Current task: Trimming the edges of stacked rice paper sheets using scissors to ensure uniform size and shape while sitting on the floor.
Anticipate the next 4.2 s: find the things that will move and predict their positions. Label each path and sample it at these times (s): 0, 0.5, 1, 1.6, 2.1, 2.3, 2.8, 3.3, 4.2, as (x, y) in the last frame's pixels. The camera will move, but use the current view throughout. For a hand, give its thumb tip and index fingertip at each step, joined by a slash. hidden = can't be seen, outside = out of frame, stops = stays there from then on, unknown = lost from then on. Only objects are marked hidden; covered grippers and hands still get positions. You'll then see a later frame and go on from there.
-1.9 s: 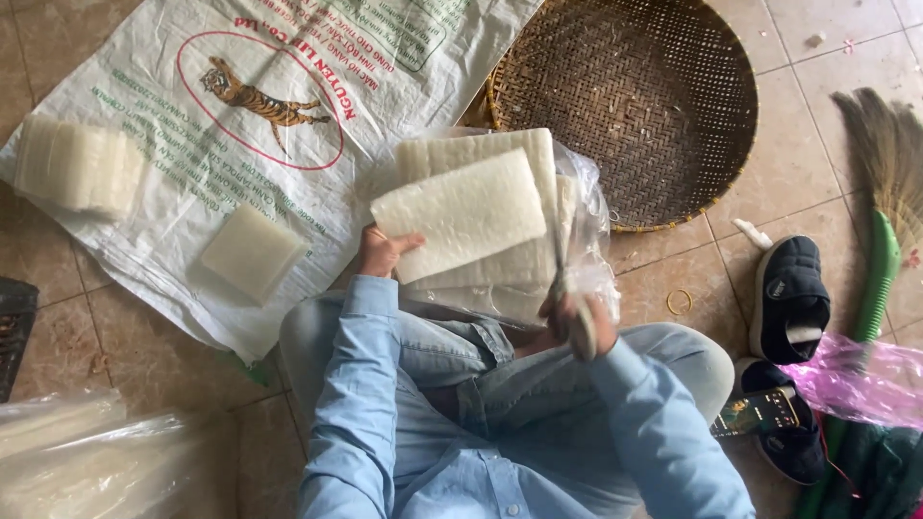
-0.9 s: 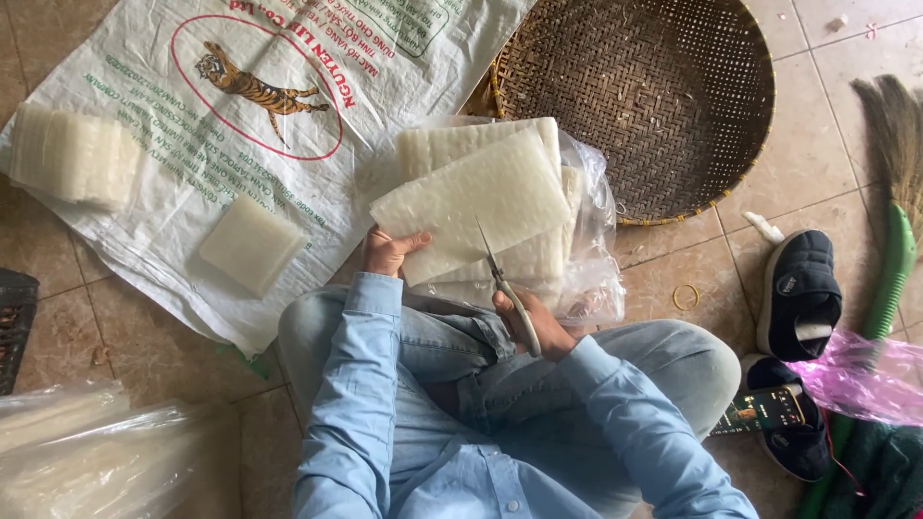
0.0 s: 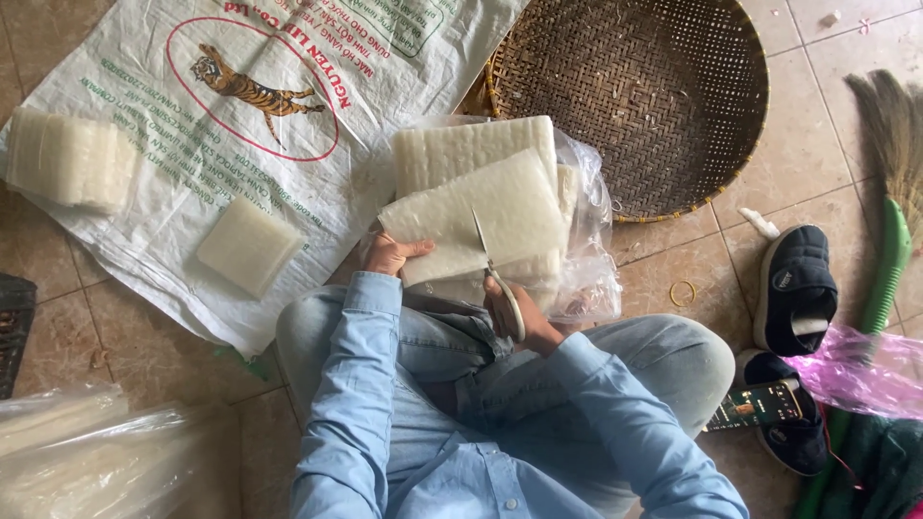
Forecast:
metal scissors: (493, 274) (494, 276) (494, 258) (496, 245) (496, 242) (495, 243) (555, 226) (549, 214) (575, 205)
rectangular bunch of rice paper: (473, 218) (472, 220) (476, 227) (467, 230) (452, 240) (443, 234) (492, 219) (485, 230) (482, 225)
left hand: (433, 249)/(421, 234) (435, 246)/(421, 232) (442, 251)/(428, 232) (447, 248)/(426, 236) (418, 258)/(418, 239) (408, 248)/(408, 241) (507, 246)/(484, 230) (488, 228)/(443, 220) (487, 229)/(454, 210)
right hand: (489, 276)/(488, 312) (484, 285)/(493, 317) (494, 253)/(486, 304) (491, 243)/(490, 286) (494, 234)/(495, 279) (492, 244)/(494, 282) (538, 246)/(558, 245) (541, 252)/(554, 249) (560, 234)/(578, 232)

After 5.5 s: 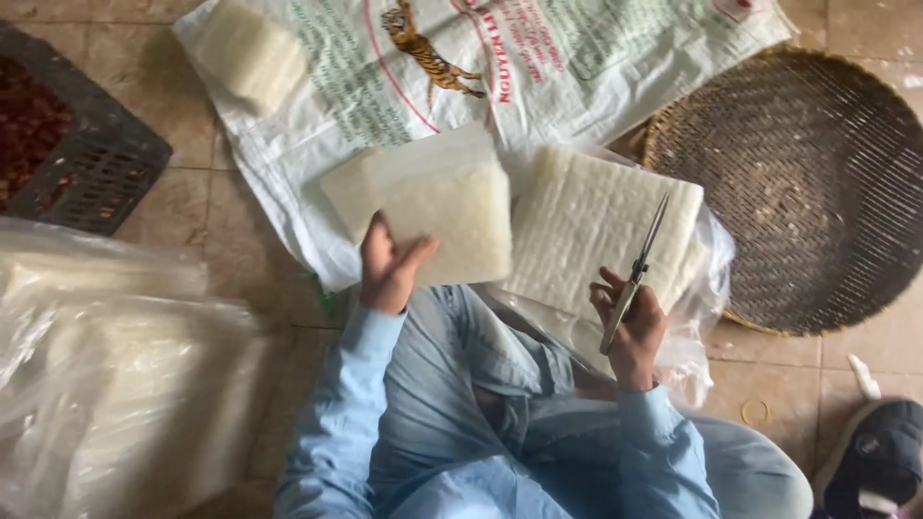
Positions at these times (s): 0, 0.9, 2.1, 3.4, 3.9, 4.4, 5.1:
metal scissors: (637, 272) (471, 295) (692, 274) (671, 263) stops
rectangular bunch of rice paper: (440, 216) (413, 274) (373, 170) stops
left hand: (438, 243)/(415, 218) (411, 307)/(381, 290) (517, 219)/(507, 200) (569, 247)/(560, 211) (564, 243)/(542, 204) (573, 248)/(564, 211) (576, 257)/(564, 216)
right hand: (593, 292)/(611, 291) (440, 293)/(466, 291) (663, 282)/(687, 293) (662, 289)/(675, 293) stops

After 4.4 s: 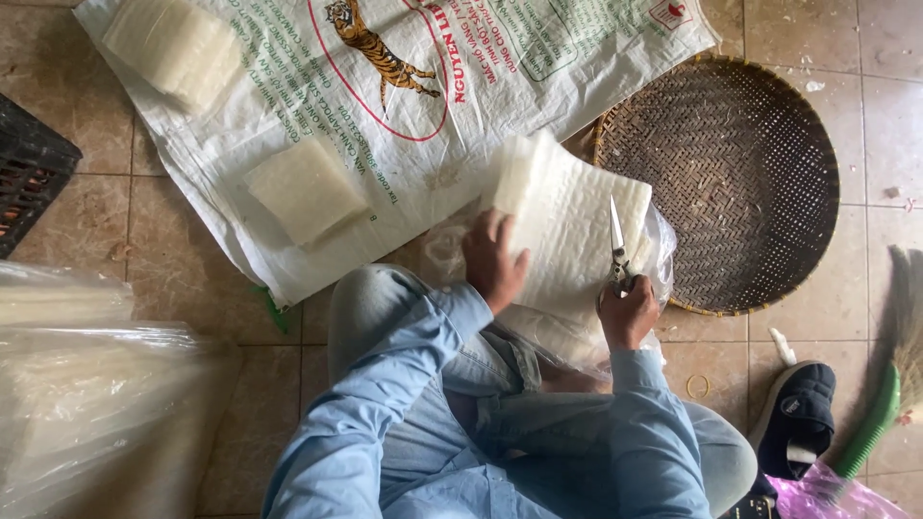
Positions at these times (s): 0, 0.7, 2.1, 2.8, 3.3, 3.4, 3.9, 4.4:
metal scissors: (619, 258) (619, 259) (594, 295) (666, 267) (630, 270) stops
single translucent rice paper sheet: hidden hidden (442, 117) (586, 129) stops
left hand: (527, 252)/(515, 215) (530, 260)/(516, 220) (465, 144)/(426, 92) (498, 234)/(485, 209) (498, 242)/(480, 221) (505, 248)/(490, 221) (507, 247)/(487, 214) (502, 236)/(487, 219)
right hand: (612, 282)/(626, 285) (615, 283)/(626, 287) (599, 318)/(616, 313) (631, 276)/(637, 287) (614, 285)/(630, 290) stops

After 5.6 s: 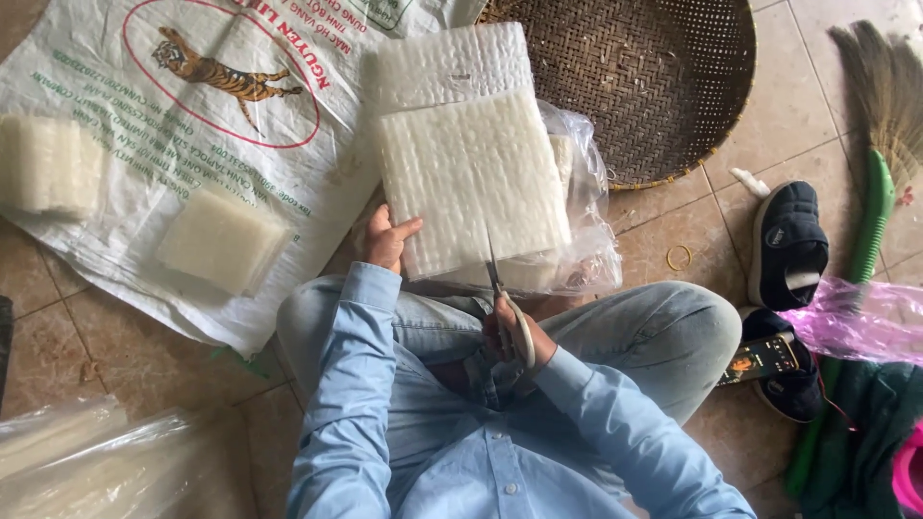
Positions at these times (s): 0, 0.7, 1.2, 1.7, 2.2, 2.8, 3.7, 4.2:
metal scissors: (500, 296) (496, 296) (492, 283) (492, 263) (490, 233) (485, 227) (479, 192) (480, 167)
right hand: (500, 298)/(488, 327) (491, 304)/(493, 343) (485, 287)/(484, 326) (486, 265)/(478, 300) (493, 234)/(479, 274) (483, 226)/(472, 270) (474, 196)/(478, 235) (472, 165)/(473, 215)

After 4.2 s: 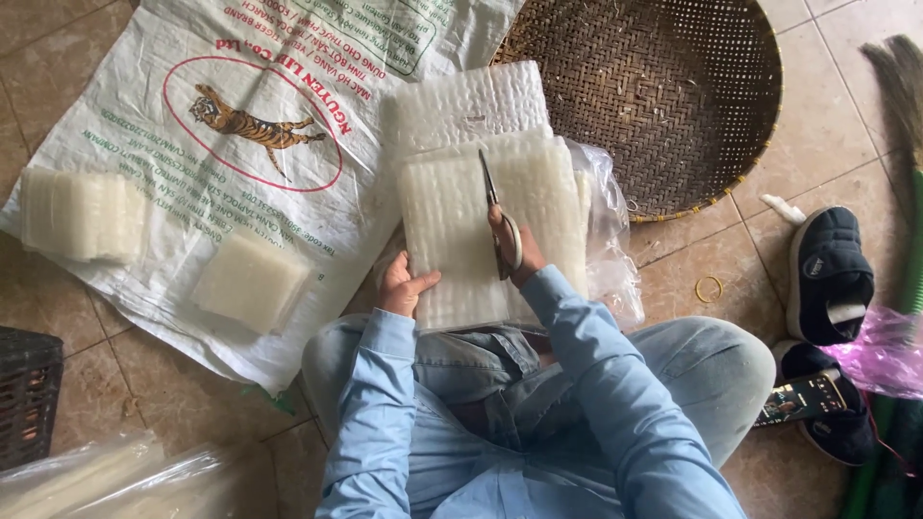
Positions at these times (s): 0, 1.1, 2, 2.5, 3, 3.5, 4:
metal scissors: (495, 206) (544, 276) (526, 176) (525, 186) (524, 311) (511, 299) (503, 294)
bunch of rice paper sheets: (487, 231) (459, 234) (465, 224) (466, 226) (456, 221) (466, 224) (470, 227)
left hand: (441, 274)/(423, 255) (429, 264)/(396, 254) (425, 254)/(403, 255) (424, 254)/(404, 248) (415, 250)/(399, 242) (426, 257)/(407, 248) (428, 259)/(409, 254)
right hand: (485, 206)/(489, 253) (523, 297)/(528, 306) (534, 205)/(543, 195) (534, 213)/(546, 205) (523, 328)/(527, 351) (497, 303)/(503, 321) (497, 312)/(511, 337)

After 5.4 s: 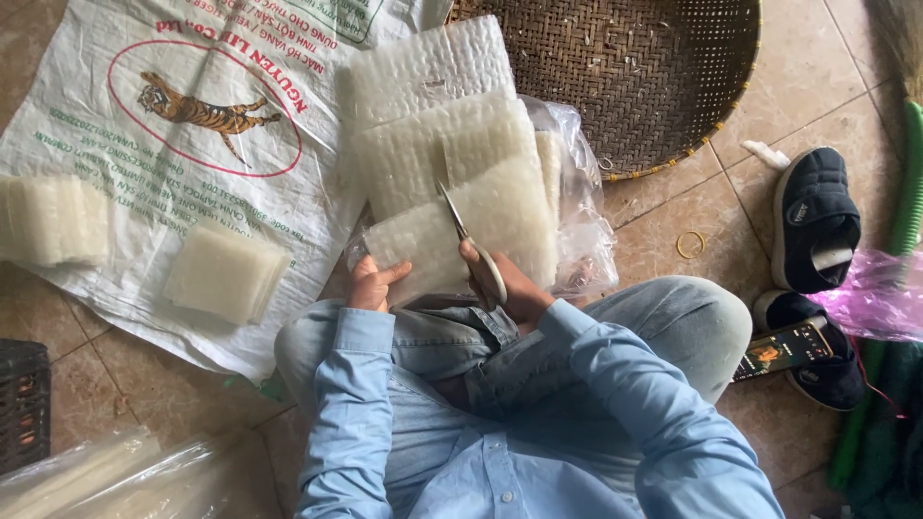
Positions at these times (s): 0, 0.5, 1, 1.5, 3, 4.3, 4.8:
metal scissors: (466, 241) (547, 187) (516, 198) (532, 197) (561, 207) (462, 241) (599, 183)
bunch of rice paper sheets: (456, 229) (461, 234) (476, 220) (486, 208) (228, 275) stops
long narrow bunch of rice paper: (498, 166) (498, 166) (498, 166) (498, 166) (498, 166) (416, 230) (477, 195)
left hand: (412, 261)/(395, 253) (450, 254)/(429, 242) (474, 240)/(434, 221) (487, 228)/(463, 215) (487, 227)/(454, 214) (417, 236)/(345, 181) (432, 225)/(419, 215)
right hand: (461, 238)/(481, 295) (506, 219)/(531, 219) (518, 230)/(530, 217) (513, 229)/(539, 220) (545, 224)/(564, 221) (491, 229)/(502, 226) (577, 174)/(593, 166)

